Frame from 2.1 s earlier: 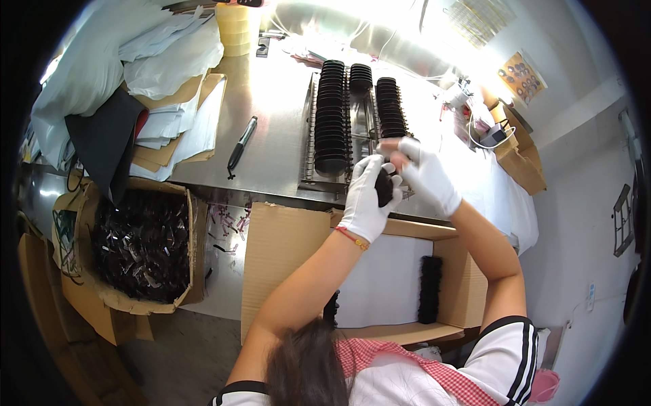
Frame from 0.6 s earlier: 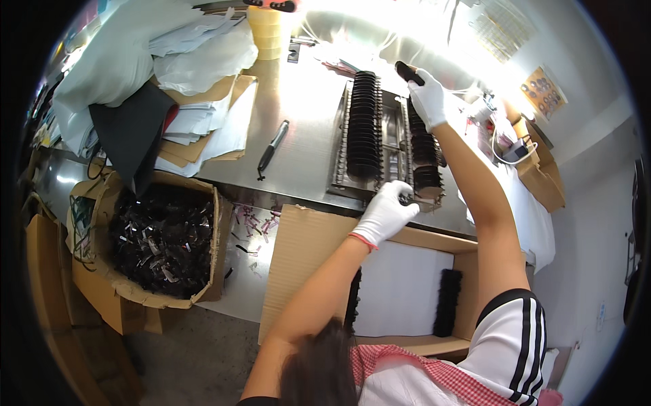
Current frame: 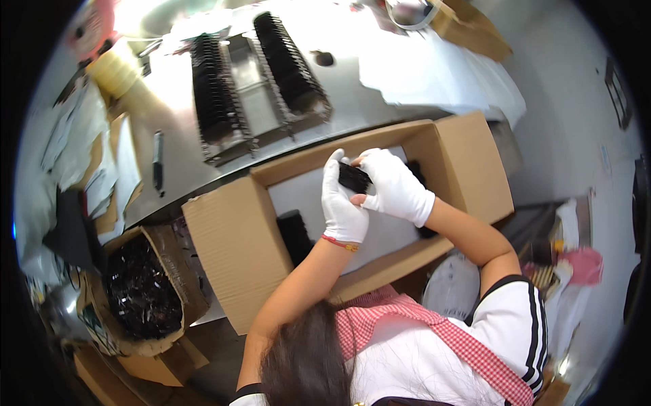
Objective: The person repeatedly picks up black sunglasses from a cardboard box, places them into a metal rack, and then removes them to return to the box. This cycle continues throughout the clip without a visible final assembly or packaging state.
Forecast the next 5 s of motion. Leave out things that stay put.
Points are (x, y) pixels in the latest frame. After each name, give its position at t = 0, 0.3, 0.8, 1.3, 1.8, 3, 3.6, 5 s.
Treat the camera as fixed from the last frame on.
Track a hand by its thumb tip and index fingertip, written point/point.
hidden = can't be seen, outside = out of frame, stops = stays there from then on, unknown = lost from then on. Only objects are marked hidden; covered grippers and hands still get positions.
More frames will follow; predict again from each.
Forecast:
small stack of black sunglass lenses: (354, 179) (388, 177) (400, 161) stops
stack of black sunglass lenses: (211, 86) (211, 86) (211, 86) (211, 86) (211, 86) (240, 118) (247, 124) (240, 112)
left hand: (332, 161)/(342, 153) (367, 187)/(366, 186) (243, 146)/(226, 123) (231, 125)/(206, 107) (194, 119)/(187, 113) (221, 118)/(214, 115) (206, 80)/(193, 68) (192, 95)/(188, 91)
right hand: (351, 198)/(356, 163) (397, 186)/(400, 174) (408, 173)/(406, 157) (259, 142)/(256, 137) (253, 154)/(255, 124) (233, 147)/(241, 102) (243, 139)/(240, 112) (227, 129)/(225, 96)

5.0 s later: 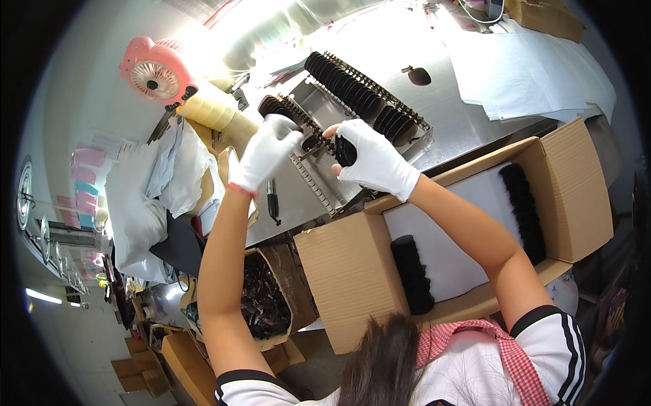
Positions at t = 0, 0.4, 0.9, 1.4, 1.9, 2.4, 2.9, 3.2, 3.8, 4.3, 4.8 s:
stack of black sunglass lenses: (345, 151) (344, 155) (344, 148) (356, 176) (433, 227) (398, 231) (399, 237) stops
single dark sunglass lens: hidden hidden hidden hidden (406, 191) (406, 191) (406, 191) (403, 194) (405, 228) hidden hidden
left hand: (294, 135)/(289, 130) (286, 111)/(271, 88) (271, 97)/(257, 92) (347, 154)/(347, 147) (452, 227)/(433, 205) (407, 231)/(409, 221) (416, 225)/(413, 219) (394, 234)/(395, 228) (395, 169)/(372, 139) (408, 124)/(380, 118) (384, 152)/(372, 150)
right hand: (335, 169)/(326, 137) (340, 172)/(334, 151) (335, 162)/(330, 139) (349, 201)/(355, 146) (424, 254)/(429, 207) (436, 221)/(429, 209) (424, 204)/(420, 192) (393, 195)/(395, 188) (397, 225)/(403, 222) (387, 204)/(382, 163) (389, 188)/(406, 129)

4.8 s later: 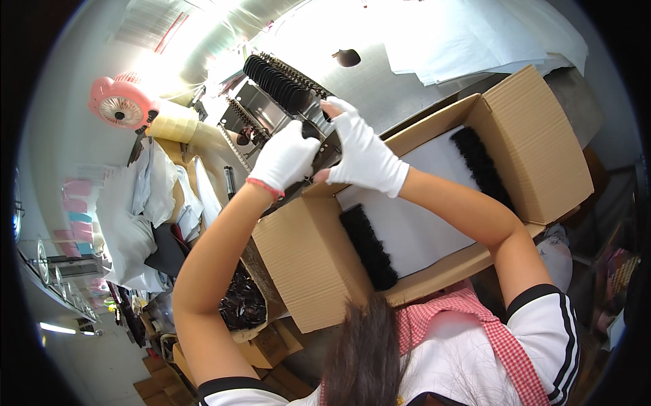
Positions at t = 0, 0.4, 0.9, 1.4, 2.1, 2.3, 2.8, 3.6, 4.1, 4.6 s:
stack of black sunglass lenses: (279, 84) (315, 131) (315, 133) (294, 123) (295, 122) (299, 111) (301, 108) (296, 131) (298, 113) (360, 193)
left hand: (311, 139)/(304, 139) (291, 105)/(266, 91) (310, 91)/(309, 101) (293, 130)/(298, 130) (295, 75)/(286, 75) (284, 81)/(276, 81) (306, 124)/(303, 116) (277, 78)/(278, 65) (279, 85)/(273, 86) (381, 200)/(366, 158)
right hand: (318, 172)/(321, 114) (317, 141)/(300, 122) (317, 146)/(305, 127) (282, 151)/(278, 99) (299, 136)/(294, 111) (294, 122)/(294, 94) (291, 127)/(289, 89) (303, 139)/(288, 121) (286, 124)/(292, 90) (359, 220)/(348, 171)

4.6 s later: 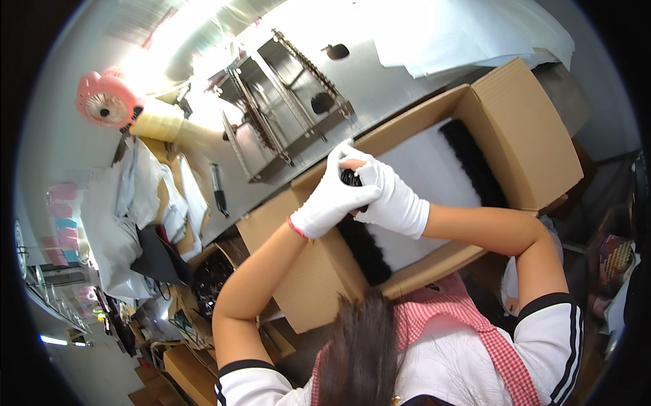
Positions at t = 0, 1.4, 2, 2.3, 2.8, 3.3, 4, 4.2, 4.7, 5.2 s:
slotted metal rack: (277, 107) (219, 107) (199, 115) (214, 139) (220, 166) (218, 161) (167, 292) (175, 298) (205, 292) (296, 217)
stack of black sunglass lenses: (353, 183) (331, 202) (331, 202) (331, 202) (331, 202) (331, 202) (331, 202) (331, 202) (331, 202) hidden
left hand: (375, 188)/(358, 148) (269, 146)/(214, 133) (201, 120)/(155, 86) (208, 136)/(194, 89) (201, 154)/(209, 114) (201, 164)/(195, 119) (174, 307)/(145, 285) (183, 311)/(153, 290) (196, 313)/(170, 286) (263, 258)/(249, 195)
right hand: (351, 211)/(340, 160) (251, 116)/(255, 103) (287, 65)/(307, 77) (302, 107)/(305, 125) (245, 105)/(263, 118) (286, 134)/(304, 151) (190, 194)/(201, 199) (183, 231)/(184, 227) outside (588, 86)/(569, 85)

